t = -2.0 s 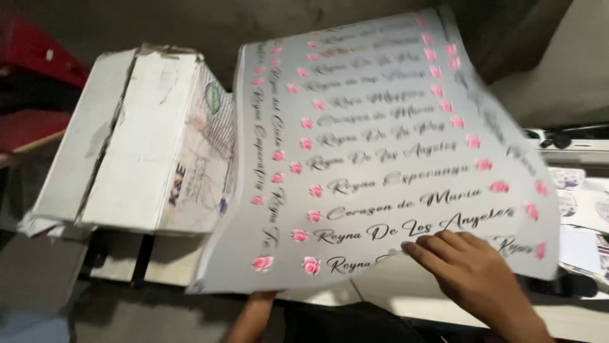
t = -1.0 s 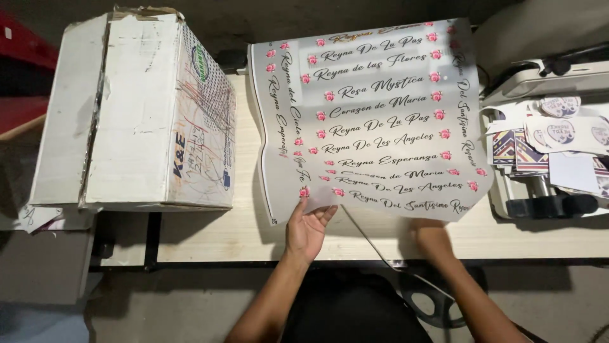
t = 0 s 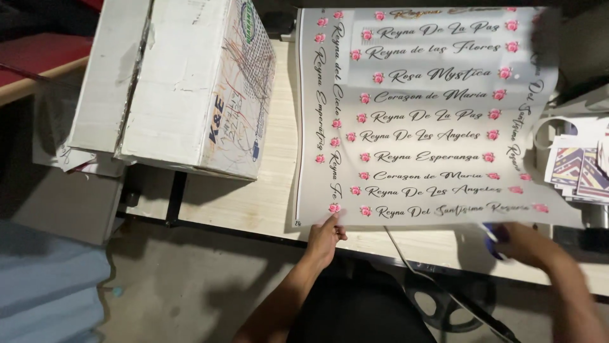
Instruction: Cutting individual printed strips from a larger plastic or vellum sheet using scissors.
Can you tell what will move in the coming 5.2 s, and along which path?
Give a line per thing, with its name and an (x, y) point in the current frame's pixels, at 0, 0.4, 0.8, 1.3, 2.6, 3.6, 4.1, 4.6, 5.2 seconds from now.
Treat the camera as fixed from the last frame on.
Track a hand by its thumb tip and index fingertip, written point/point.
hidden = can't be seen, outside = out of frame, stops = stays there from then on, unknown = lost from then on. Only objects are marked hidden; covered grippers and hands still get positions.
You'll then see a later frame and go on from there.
large translucent sheet printed with names and roses: (423, 119) (419, 128) (416, 128) (415, 131) (413, 128) (409, 128) (412, 128) (407, 128) (408, 124)
blue-handled scissors: (491, 238) (398, 289) (359, 271) (347, 267) (341, 238) (338, 207) (337, 188) (339, 166) (341, 138)
left hand: (335, 215)/(344, 215) (338, 221)/(339, 219) (336, 221)/(337, 219) (336, 224)/(335, 218) (328, 230)/(329, 226) (322, 237)/(324, 225) (320, 243)/(320, 225) (319, 250)/(321, 230) (316, 278)/(320, 262)
right hand: (491, 248)/(500, 244) (406, 299)/(402, 305) (362, 278)/(355, 286) (342, 268)/(338, 276) (337, 243)/(335, 253) (333, 209)/(333, 222) (332, 190)/(334, 202) (334, 166)/(337, 178) (333, 143)/(334, 149)

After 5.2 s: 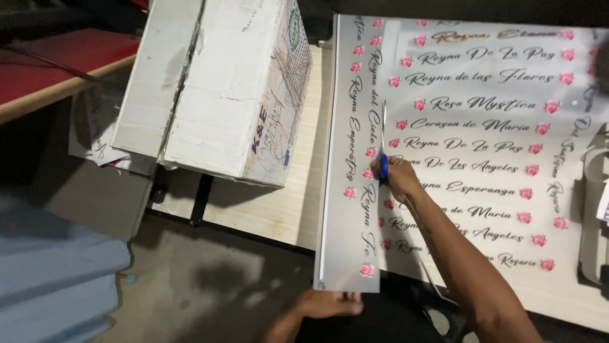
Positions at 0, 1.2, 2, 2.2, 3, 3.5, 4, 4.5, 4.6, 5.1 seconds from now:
large translucent sheet printed with names and roses: (462, 148) (475, 141) (465, 138) (464, 138) (463, 132) (462, 131) (467, 129) (468, 127) (469, 129) (477, 120)
blue-handled scissors: (383, 155) (390, 153) (385, 160) (385, 158) (378, 141) (376, 127) (377, 104) (373, 97) (374, 99) (393, 144)
narrow translucent strip printed with names and roses: (357, 148) (362, 137) (354, 136) (352, 136) (349, 136) (347, 135) (349, 131) (348, 124) stops
left hand: (353, 302)/(356, 285) (354, 147)/(349, 152) (343, 168)/(338, 160) (343, 172)/(338, 164) (341, 176)/(335, 165) (341, 182)/(336, 170) (343, 191)/(338, 182) (344, 210)/(344, 199) (336, 202)/(334, 205) (343, 89)/(330, 87)
right hand: (375, 160)/(375, 166) (383, 162)/(382, 164) (380, 165)/(378, 171) (380, 161)/(378, 169) (372, 142)/(372, 150) (369, 130)/(370, 137) (372, 105)/(375, 116) (365, 102)/(367, 110) (365, 106)/(367, 113) (385, 152)/(385, 155)

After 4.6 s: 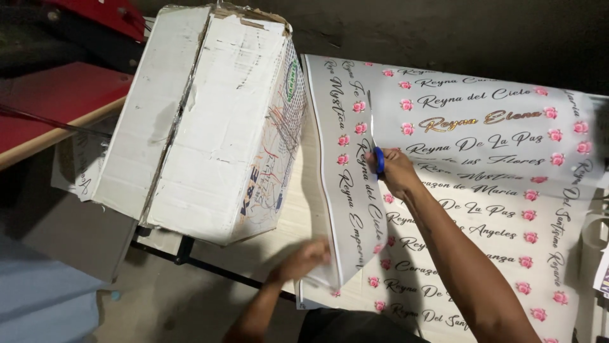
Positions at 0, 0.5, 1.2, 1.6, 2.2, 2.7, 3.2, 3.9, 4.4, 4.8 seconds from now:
large translucent sheet printed with names and roses: (476, 194) (484, 187) (481, 201) (480, 203) (479, 204) (479, 208) (481, 216) (483, 224) (478, 248) (478, 248)
blue-handled scissors: (376, 149) (394, 200) (390, 217) (387, 215) (388, 200) (388, 189) (391, 178) (394, 159) (389, 157) (431, 152)
narrow translucent strip printed with names and roses: (348, 173) (352, 173) (348, 200) (346, 194) (347, 193) (350, 191) (353, 196) (358, 200) (356, 200) (370, 210)
left hand: (329, 255)/(327, 254) (343, 137)/(330, 130) (339, 181)/(325, 162) (336, 180)/(321, 160) (340, 183)/(327, 164) (343, 188)/(332, 168) (348, 194)/(336, 172) (351, 202)/(340, 179) (350, 202)/(338, 181) (357, 212)/(349, 177)
right hand: (366, 155)/(368, 162) (385, 209)/(384, 210) (386, 227)/(389, 234) (384, 224)/(384, 228) (383, 204)/(383, 212) (382, 192)/(373, 196) (388, 180)/(376, 185) (390, 161)/(383, 167) (383, 159)/(380, 168) (414, 160)/(417, 161)

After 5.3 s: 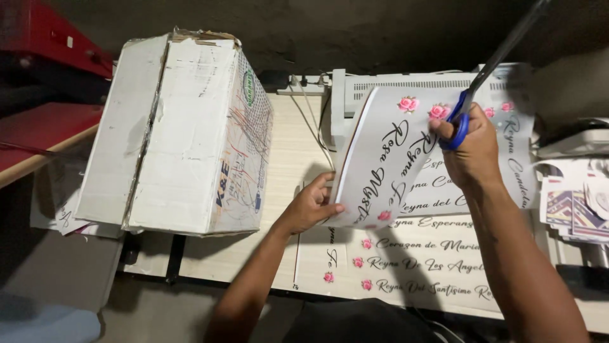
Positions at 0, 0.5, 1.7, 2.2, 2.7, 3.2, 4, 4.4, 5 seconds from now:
blue-handled scissors: (468, 100) (515, 125) hidden hidden hidden (466, 192) (556, 97) (448, 222) (415, 241)
narrow translucent strip printed with names and roses: (385, 167) (401, 165) (518, 222) (513, 114) (502, 146) (402, 154) (433, 135) (399, 120) (408, 135)
left hand: (342, 207)/(342, 176) (352, 154)/(356, 132) (354, 227)/(360, 223) (455, 228)/(483, 209) outside (345, 173)/(357, 173) (406, 213)/(412, 190) (393, 175)/(393, 171) (401, 186)/(404, 181)
right hand: (434, 120)/(449, 112) (496, 139)/(491, 132) unknown

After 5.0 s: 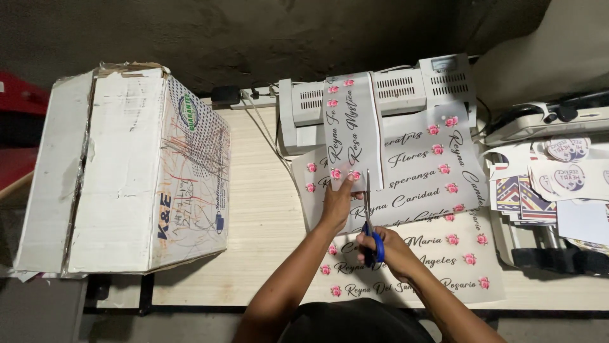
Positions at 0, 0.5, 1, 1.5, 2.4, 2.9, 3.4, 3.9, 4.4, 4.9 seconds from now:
blue-handled scissors: (370, 227) (373, 227) (372, 222) (370, 224) (371, 213) (370, 195) (369, 177) (371, 160) (375, 156) (388, 196)
narrow translucent strip printed with names and roses: (352, 124) (354, 125) (353, 131) (351, 135) (353, 140) (352, 145) (351, 149) (351, 153) (353, 159) (362, 167)
left hand: (352, 174)/(356, 169) (356, 178)/(354, 170) (357, 191)/(351, 185) (355, 198)/(344, 188) (353, 215)/(344, 202) (356, 224)/(348, 207) (356, 234)/(345, 216) (357, 246)/(350, 225) (350, 255)/(344, 236) (339, 162)/(327, 149)
right hand: (359, 236)/(363, 240) (362, 235)/(367, 241) (361, 230)/(365, 238) (358, 231)/(366, 239) (358, 215)/(363, 224) (358, 199)/(365, 209) (357, 177)/(362, 188) (358, 160)/(362, 169) (361, 162)/(362, 166) (375, 202)/(375, 207)

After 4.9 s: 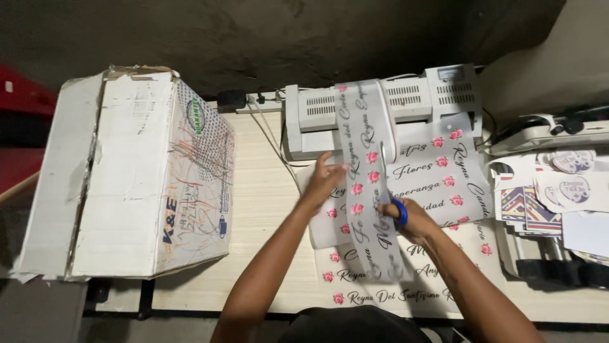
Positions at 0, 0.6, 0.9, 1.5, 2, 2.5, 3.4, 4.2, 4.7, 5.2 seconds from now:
blue-handled scissors: (392, 200) (389, 222) (385, 223) (383, 217) (382, 209) (381, 202) (379, 182) (382, 189) (382, 231) (379, 225)
narrow translucent strip printed with names and roses: (366, 171) (361, 167) (358, 169) (357, 167) (359, 166) (361, 167) (359, 171) (362, 177) (359, 188) (357, 189)
left hand: (344, 166)/(332, 153) (359, 196)/(358, 173) (357, 198)/(356, 173) (358, 205)/(356, 178) (357, 213)/(357, 186) (359, 221)/(360, 194) (357, 233)/(359, 206) (353, 233)/(356, 210) (357, 191)/(358, 169) (355, 194)/(353, 168)
right hand: (379, 206)/(379, 211) (374, 223)/(375, 232) (369, 224)/(375, 236) (367, 216)/(376, 231) (366, 209)/(366, 220) (367, 202)/(369, 214) (365, 183)/(372, 193) (367, 195)/(368, 199) (369, 233)/(369, 240) (364, 225)/(371, 237)

